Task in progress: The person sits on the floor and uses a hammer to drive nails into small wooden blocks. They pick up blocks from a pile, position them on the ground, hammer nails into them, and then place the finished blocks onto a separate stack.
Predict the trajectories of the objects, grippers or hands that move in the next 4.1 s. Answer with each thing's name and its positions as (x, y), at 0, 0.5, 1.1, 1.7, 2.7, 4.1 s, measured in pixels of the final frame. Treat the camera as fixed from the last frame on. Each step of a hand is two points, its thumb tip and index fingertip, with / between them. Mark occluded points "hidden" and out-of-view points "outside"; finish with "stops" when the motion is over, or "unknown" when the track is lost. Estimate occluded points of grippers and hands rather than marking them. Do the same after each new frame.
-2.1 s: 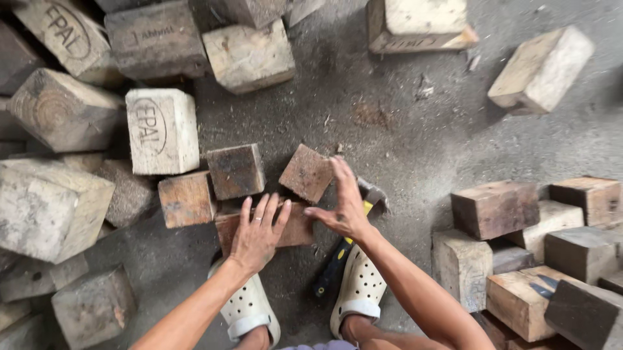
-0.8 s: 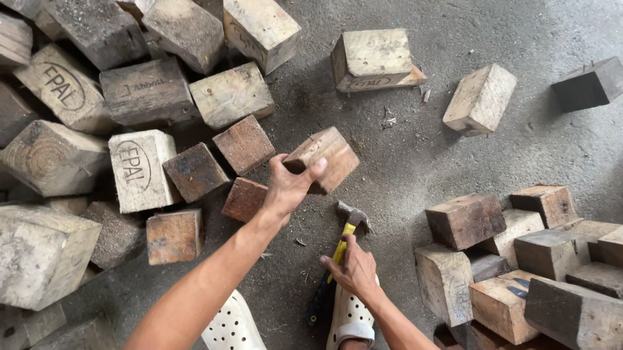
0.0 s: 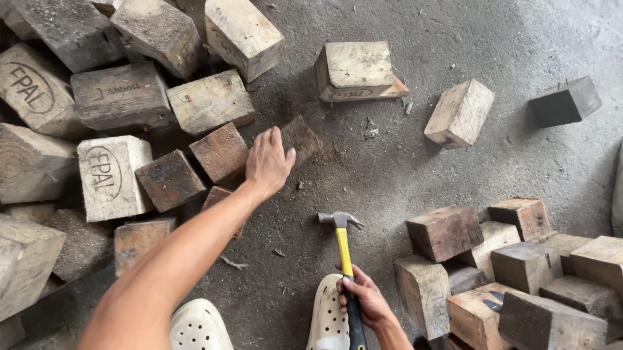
claw hammer with yellow and black handle: (345, 258) (346, 253) (352, 206) (349, 206) (345, 207) (358, 214)
brown wooden block: (300, 141) (319, 176) (305, 167) (304, 171) (310, 167) (312, 173)
left hand: (297, 154)/(277, 128) (305, 201)/(301, 145) (291, 188)/(305, 148) (290, 192)/(307, 149) (298, 194)/(311, 148) (313, 208)/(294, 160)
right hand: (345, 275)/(338, 263) (349, 267)/(339, 263) (349, 223)/(354, 212) (348, 228)/(353, 212) (344, 228)/(348, 216) (352, 227)/(356, 226)

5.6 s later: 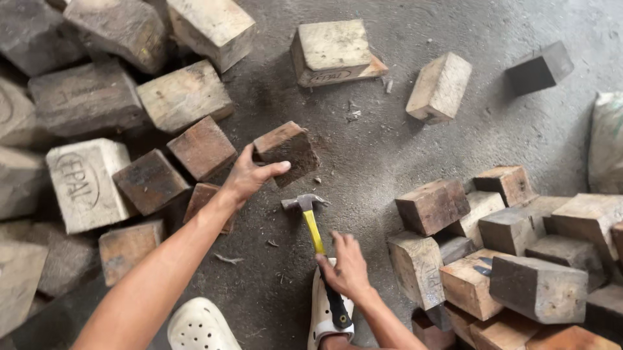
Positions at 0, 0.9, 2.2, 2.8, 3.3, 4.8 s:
claw hammer with yellow and black handle: (317, 243) (318, 250) (318, 250) (314, 256) stops
brown wooden block: (287, 154) (499, 164) (466, 195) stops
reddish wooden block: (204, 204) (204, 204) (205, 209) (259, 209) (266, 206) (576, 147)
left hand: (286, 170)/(269, 143) (303, 213)/(299, 181) (215, 249)/(241, 211) (238, 197)/(243, 198) (248, 200)/(255, 203) (278, 262)/(281, 248)
right hand: (316, 254)/(330, 233) (473, 188)/(515, 158) (376, 206)/(375, 194) (308, 283)/(315, 253) (315, 255)/(323, 225) (517, 156)/(590, 129)

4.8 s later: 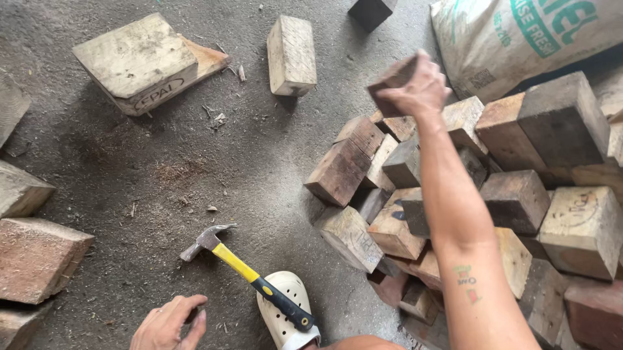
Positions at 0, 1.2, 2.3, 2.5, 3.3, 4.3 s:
claw hammer with yellow and black handle: (245, 271) (253, 279) (252, 271) (235, 268) (241, 235) (233, 241)
reddish wooden block: (397, 86) (294, 253) stops
reddish-brown wooden block with a split: (41, 259) (52, 258) (105, 243) (97, 238) (174, 207) (172, 213)
left hand: (202, 315)/(201, 298) (74, 314)/outside (110, 288)/(54, 260) (135, 275)/(55, 256) (197, 236)/(137, 213) (191, 234)/(134, 216)
right hand: (376, 100)/(421, 51) (254, 312)/(251, 274) (250, 302)/(241, 276) (240, 286)/(228, 285) (245, 256)/(247, 253) (229, 262)/(235, 258)

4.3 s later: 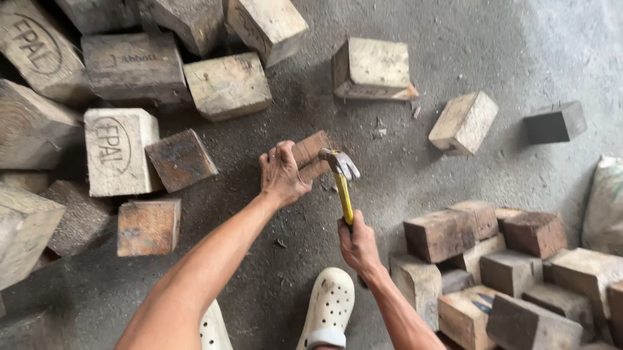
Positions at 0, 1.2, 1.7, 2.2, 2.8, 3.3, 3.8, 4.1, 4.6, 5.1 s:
claw hammer with yellow and black handle: (346, 204) (384, 206) (388, 204) (381, 188) (435, 195) (424, 199) (426, 182) (352, 192) (477, 259) (341, 249)
reddish-brown wooden block with a split: (311, 156) (314, 157) (325, 161) (315, 149) (315, 151) (313, 151) (315, 148) (313, 147) stops
left hand: (311, 179)/(296, 140) (320, 200)/(288, 160) (302, 174)/(323, 126) (309, 178)/(294, 131) (310, 183)/(297, 138) (308, 183)/(294, 136) (310, 181)/(294, 135) (310, 179)/(293, 135) (310, 175)/(289, 134) (309, 173)/(287, 130)
right hand: (342, 216)/(346, 217) (365, 223)/(367, 222) (374, 228)/(368, 223) (371, 211)/(365, 213) (394, 215)/(384, 211) (389, 213)/(379, 212) (388, 211)/(382, 213) (350, 216)/(353, 220) (384, 222)/(384, 223) (332, 267)/(342, 263)

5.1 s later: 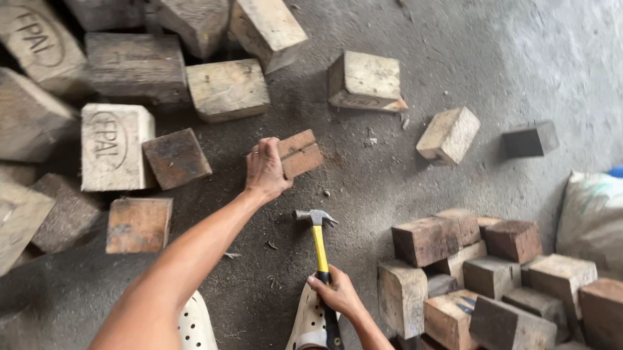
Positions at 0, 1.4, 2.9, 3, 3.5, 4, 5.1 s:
claw hammer with yellow and black handle: (321, 258) (342, 269) (332, 268) (329, 262) (331, 258) (365, 236) (400, 216)
reddish-brown wooden block with a split: (299, 154) (502, 243) (484, 249) stops
orange-tan wooden block: (139, 225) (139, 225) (298, 193) (301, 197) (303, 201) (300, 170) (296, 169)
left hand: (295, 181)/(278, 138) (332, 259)/(332, 234) (290, 242)/(282, 237) (277, 254)/(270, 235) (270, 193)/(315, 164) (286, 202)/(280, 136) (273, 196)/(275, 144)
right hand: (311, 275)/(320, 271) (494, 259)/(517, 231) (323, 291)/(320, 271) (325, 292)/(322, 268) (327, 283)/(323, 261) (349, 262)/(359, 240) (372, 236)/(371, 233)

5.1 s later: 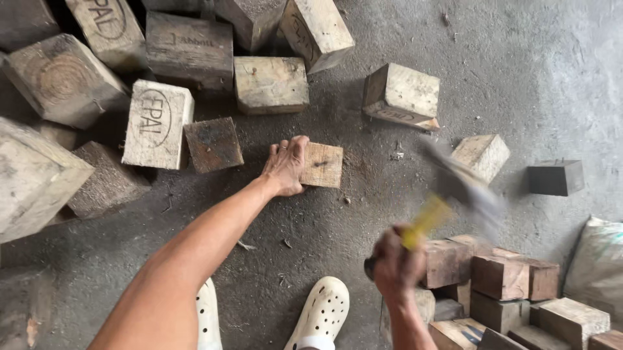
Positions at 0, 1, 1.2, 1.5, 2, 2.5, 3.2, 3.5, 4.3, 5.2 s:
claw hammer with yellow and black handle: (424, 222) (365, 217) (372, 203) (363, 216) (478, 327) (489, 325) (351, 238) (341, 241) (342, 241) (373, 234)
orange-tan wooden block: (321, 165) (321, 164) (321, 154) (323, 157) (324, 161) (327, 165) (329, 184) (327, 190) (322, 134) (323, 156)
left hand: (295, 189)/(305, 139) (305, 188)/(302, 137) (313, 184)/(300, 134) (313, 190)/(303, 135) (312, 197)/(307, 142) (314, 197)/(309, 143) (306, 219)/(295, 176) (303, 212)/(322, 152) (291, 114)/(341, 135) (315, 182)/(306, 130)
right hand: (392, 239)/(390, 236) (357, 235)/(362, 236) (369, 228)/(377, 231) (356, 237)/(358, 242) (338, 227)/(338, 227) (412, 268)/(406, 260) (334, 251)/(332, 256) (328, 253)/(321, 256) (316, 250)/(317, 253) (352, 251)/(346, 244)

